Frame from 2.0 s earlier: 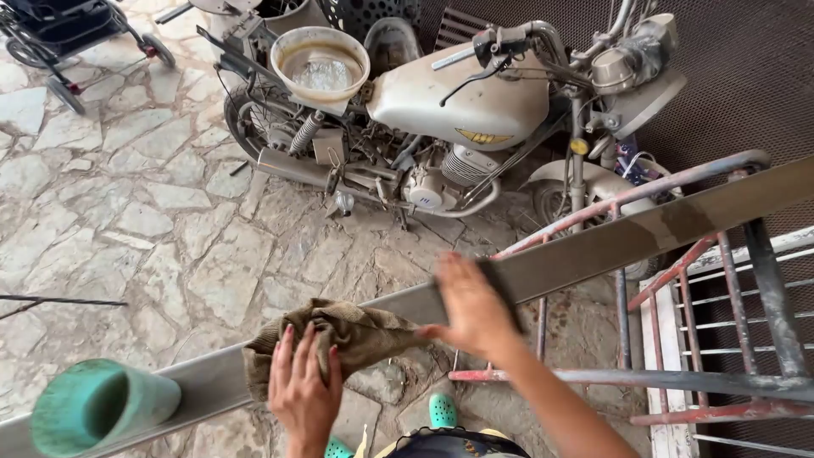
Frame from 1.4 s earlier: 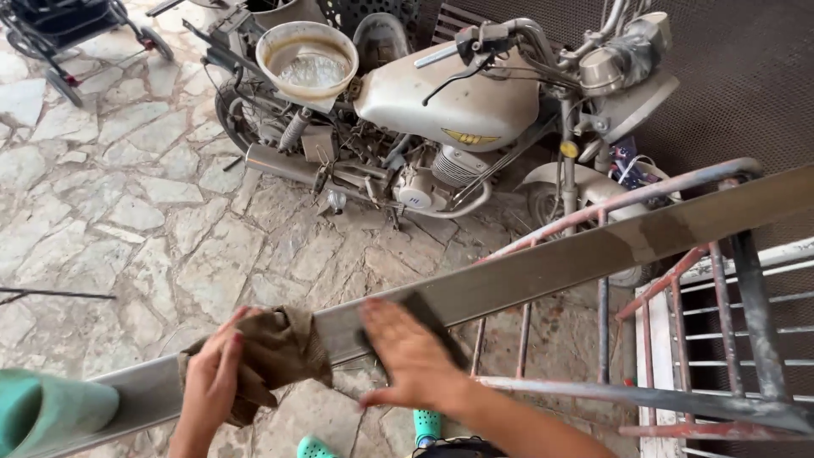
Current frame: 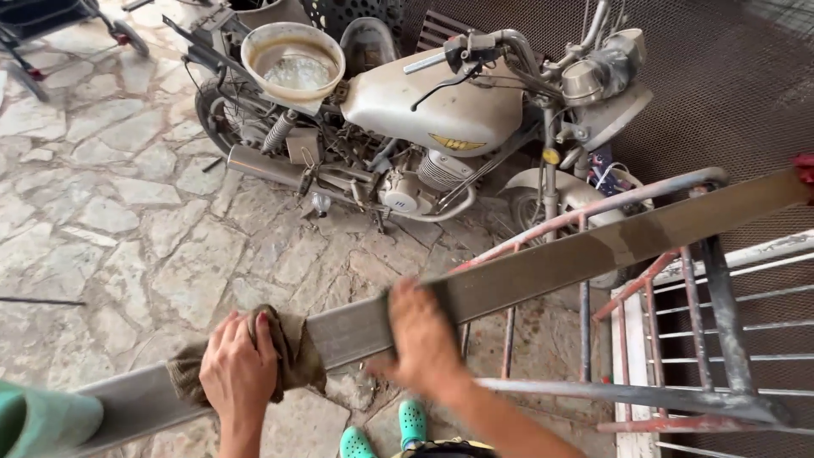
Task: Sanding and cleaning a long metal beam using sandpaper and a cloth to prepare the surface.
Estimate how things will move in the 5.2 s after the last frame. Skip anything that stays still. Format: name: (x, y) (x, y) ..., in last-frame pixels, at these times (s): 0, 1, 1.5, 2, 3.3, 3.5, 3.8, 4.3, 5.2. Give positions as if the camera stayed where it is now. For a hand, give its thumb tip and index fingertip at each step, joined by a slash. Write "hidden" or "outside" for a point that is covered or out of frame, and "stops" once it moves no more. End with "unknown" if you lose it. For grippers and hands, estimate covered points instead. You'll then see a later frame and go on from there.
dark sandpaper sheet: (417, 318) (476, 300) (425, 313) (447, 298) (515, 287) (444, 341) (435, 320) (483, 304) (502, 295)
left hand: (260, 317)/(253, 317) (263, 317)/(258, 316) (262, 319)/(255, 319) (264, 320)/(255, 318) (257, 320)/(248, 324) (257, 318)/(248, 319) (248, 317)/(239, 320) (245, 317)/(238, 319) (247, 326)/(235, 325)
right hand: (355, 368)/(396, 287) (434, 332)/(463, 264) (370, 357)/(397, 298) (401, 348)/(422, 270) (448, 306)/(497, 247) (402, 411)/(409, 316) (378, 386)/(401, 293) (439, 341)/(448, 281) (483, 320)/(491, 264)

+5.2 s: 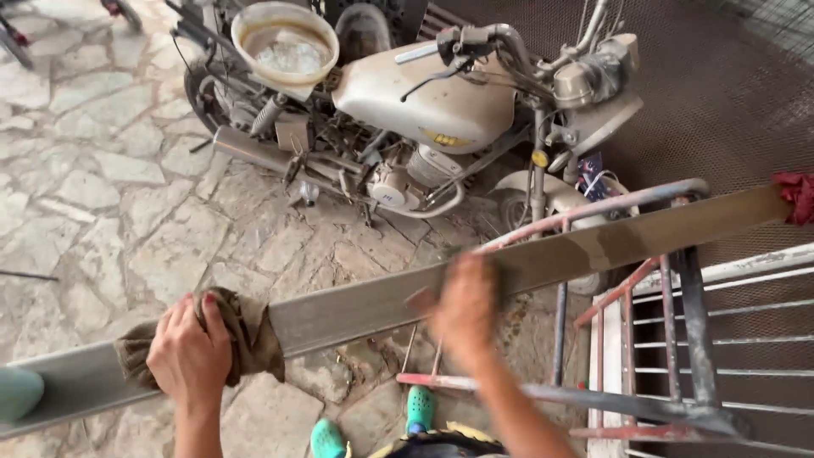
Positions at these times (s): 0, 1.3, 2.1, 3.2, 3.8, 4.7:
dark sandpaper sheet: (472, 285) (445, 277) (462, 312) (478, 308) (472, 311) (421, 315)
right hand: (452, 309)/(464, 253) (383, 299)/(433, 246) (400, 347)/(449, 288) (416, 321)/(466, 278) (414, 337)/(456, 287) (357, 358)/(401, 280)

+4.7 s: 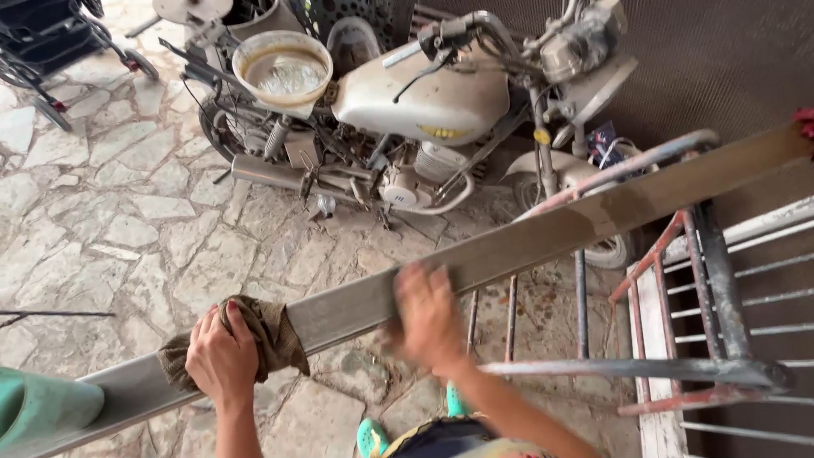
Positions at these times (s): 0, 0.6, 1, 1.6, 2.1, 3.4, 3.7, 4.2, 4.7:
dark sandpaper sheet: (421, 299) (376, 325) (381, 322) (451, 275) (419, 305) (434, 308) (407, 292) (356, 293) (393, 290)
right hand: (364, 344)/(400, 269) (345, 370)/(364, 292) (335, 375)/(353, 297) (396, 311)/(435, 249) (363, 351)/(401, 278) (404, 367)/(408, 290) (379, 348)/(389, 272) (320, 356)/(332, 270) (365, 355)/(367, 269)

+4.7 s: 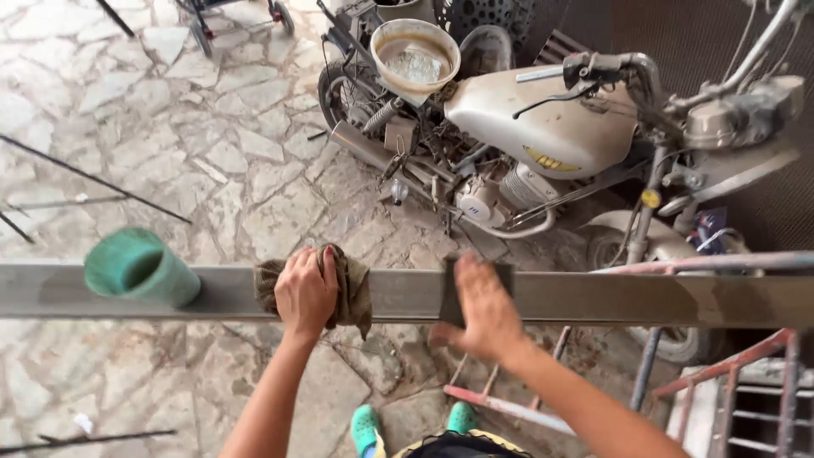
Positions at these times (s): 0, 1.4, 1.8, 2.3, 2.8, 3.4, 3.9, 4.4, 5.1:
dark sandpaper sheet: (477, 293) (445, 319) (468, 316) (528, 303) (635, 323) (566, 319) (487, 345) (599, 306) (575, 295)
right hand: (430, 344)/(458, 264) (393, 377)/(427, 290) (411, 350)/(450, 283) (474, 328)/(509, 276) (580, 318)/(648, 299) (524, 331)/(568, 296) (438, 382)/(494, 310) (542, 310)/(607, 280) (533, 289)/(558, 268)

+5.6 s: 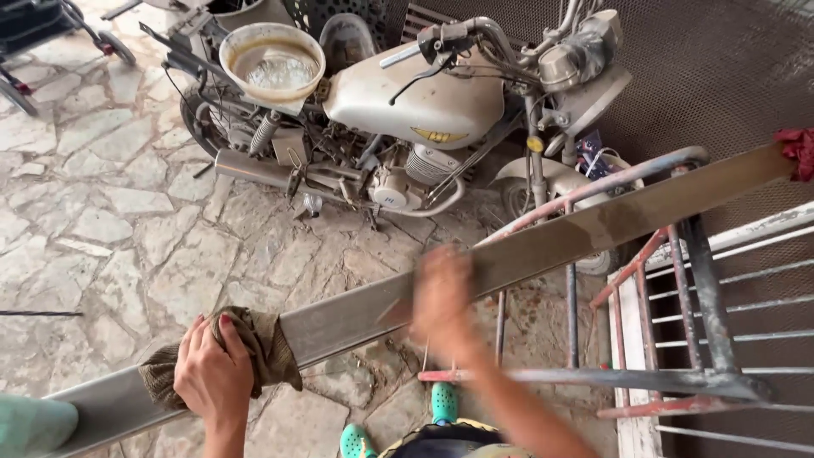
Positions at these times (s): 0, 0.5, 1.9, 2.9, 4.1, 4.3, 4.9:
dark sandpaper sheet: (441, 280) (380, 323) (400, 305) (439, 286) (477, 262) (422, 324) (478, 254)
right hand: (427, 295)/(446, 248) (354, 350)/(372, 292) (399, 331)/(397, 275) (388, 340)/(406, 257) (431, 292)/(456, 241) (399, 362)/(417, 285) (428, 278)/(467, 242)

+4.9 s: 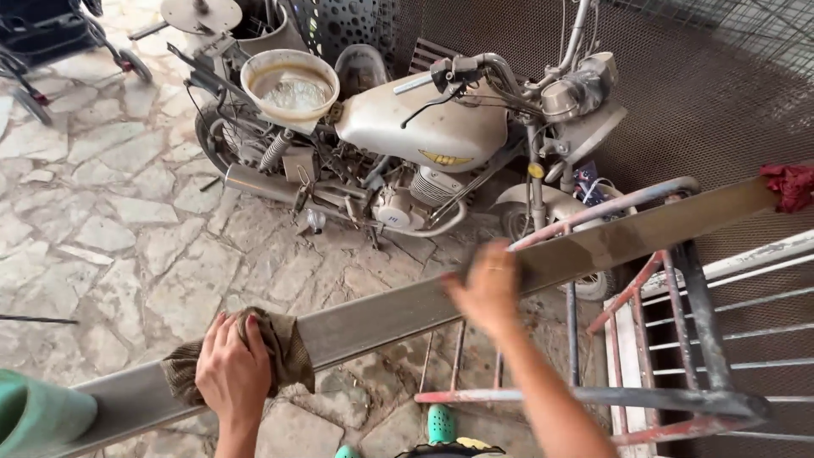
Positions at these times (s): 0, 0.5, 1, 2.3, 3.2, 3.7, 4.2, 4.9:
olive-brown cloth: (247, 355) (245, 351) (247, 357) (404, 348) (639, 228) (633, 236) stops
dark sandpaper sheet: (492, 268) (366, 320) (375, 348) (488, 303) (382, 305) (396, 333) (379, 323) (453, 315)
left hand: (250, 321)/(241, 318) (255, 322)/(245, 317) (254, 323)/(243, 316) (448, 411)/(428, 344) (453, 310)/(390, 279) (454, 326)/(397, 289) (467, 305)/(394, 271) (530, 317)/(457, 271)
right hand: (444, 289)/(481, 257) (343, 365)/(361, 286) (324, 386)/(364, 310) (532, 324)/(454, 315) (651, 192)/(647, 178) (645, 193)/(637, 180) stops

